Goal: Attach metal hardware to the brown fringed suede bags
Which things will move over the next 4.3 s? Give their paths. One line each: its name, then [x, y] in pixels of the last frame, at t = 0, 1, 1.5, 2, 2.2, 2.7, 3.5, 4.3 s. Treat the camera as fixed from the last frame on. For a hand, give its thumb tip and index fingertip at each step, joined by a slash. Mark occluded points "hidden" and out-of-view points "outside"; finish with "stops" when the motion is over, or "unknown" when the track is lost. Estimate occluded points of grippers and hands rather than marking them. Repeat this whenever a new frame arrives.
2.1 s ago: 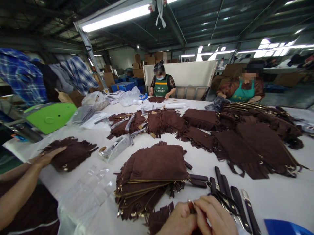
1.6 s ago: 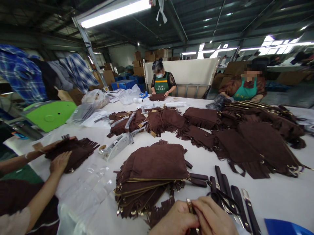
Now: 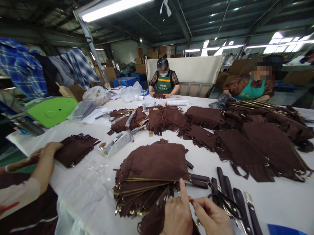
brown fringed suede bag: [164, 222] [162, 225] [172, 224] [184, 226] [183, 226] [178, 224] [171, 224] [171, 224]
left hand: [181, 203]/[180, 181] [181, 203]/[176, 183] [187, 197]/[190, 199] [192, 205]/[194, 206] [194, 206]/[198, 205] [190, 201]/[191, 198] [187, 200]/[189, 202] [186, 202]/[191, 204]

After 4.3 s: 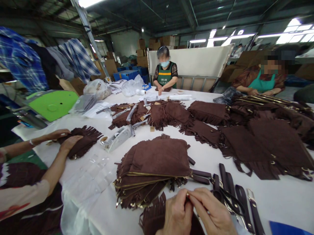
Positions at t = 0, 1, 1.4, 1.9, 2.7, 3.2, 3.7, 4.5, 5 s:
brown fringed suede bag: [172, 221] [175, 222] [178, 223] [177, 223] [168, 222] [170, 225] [177, 226] [177, 226] [168, 224]
left hand: [187, 199]/[192, 201] [193, 199]/[196, 202] [197, 202]/[193, 205] [199, 203]/[193, 205] [185, 200]/[190, 202] [187, 200]/[189, 207] [191, 201]/[190, 203] [191, 202]/[189, 205] [185, 200]/[186, 207]
right hand: [193, 200]/[186, 196] [189, 199]/[188, 197] [191, 201]/[190, 201] [191, 196]/[190, 200] [190, 202]/[186, 199] [193, 197]/[192, 205] [195, 198]/[193, 201] [195, 196]/[192, 200] [189, 204]/[184, 197]

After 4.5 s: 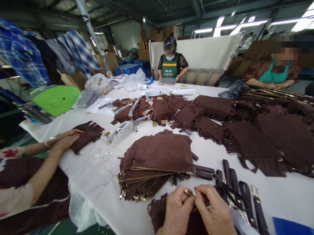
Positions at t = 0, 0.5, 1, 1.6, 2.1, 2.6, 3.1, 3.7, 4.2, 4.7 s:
brown fringed suede bag: [181, 220] [171, 218] [175, 219] [177, 219] [181, 221] [179, 220] [180, 220] stops
left hand: [194, 197]/[193, 200] [189, 195]/[190, 202] [189, 197]/[191, 202] [191, 199]/[194, 198] [189, 195]/[191, 196] [194, 198]/[194, 198] [194, 200]/[193, 202] [199, 201]/[196, 205] [200, 206]/[196, 208] [197, 203]/[201, 211]
right hand: [199, 192]/[196, 196] [192, 200]/[187, 193] [195, 195]/[193, 199] [195, 195]/[194, 202] [197, 199]/[197, 206] [192, 195]/[188, 194] [194, 195]/[192, 199] [196, 198]/[192, 197] [197, 194]/[195, 197] [193, 202]/[192, 207]

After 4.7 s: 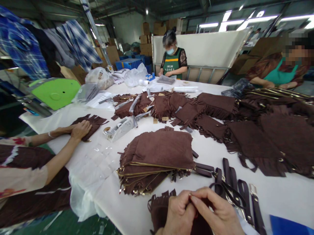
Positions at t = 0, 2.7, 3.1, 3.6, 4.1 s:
brown fringed suede bag: [179, 219] outside outside outside outside
left hand: [197, 200]/[201, 208] [156, 174]/[156, 178] outside outside outside
right hand: [194, 199]/[192, 204] outside outside outside outside

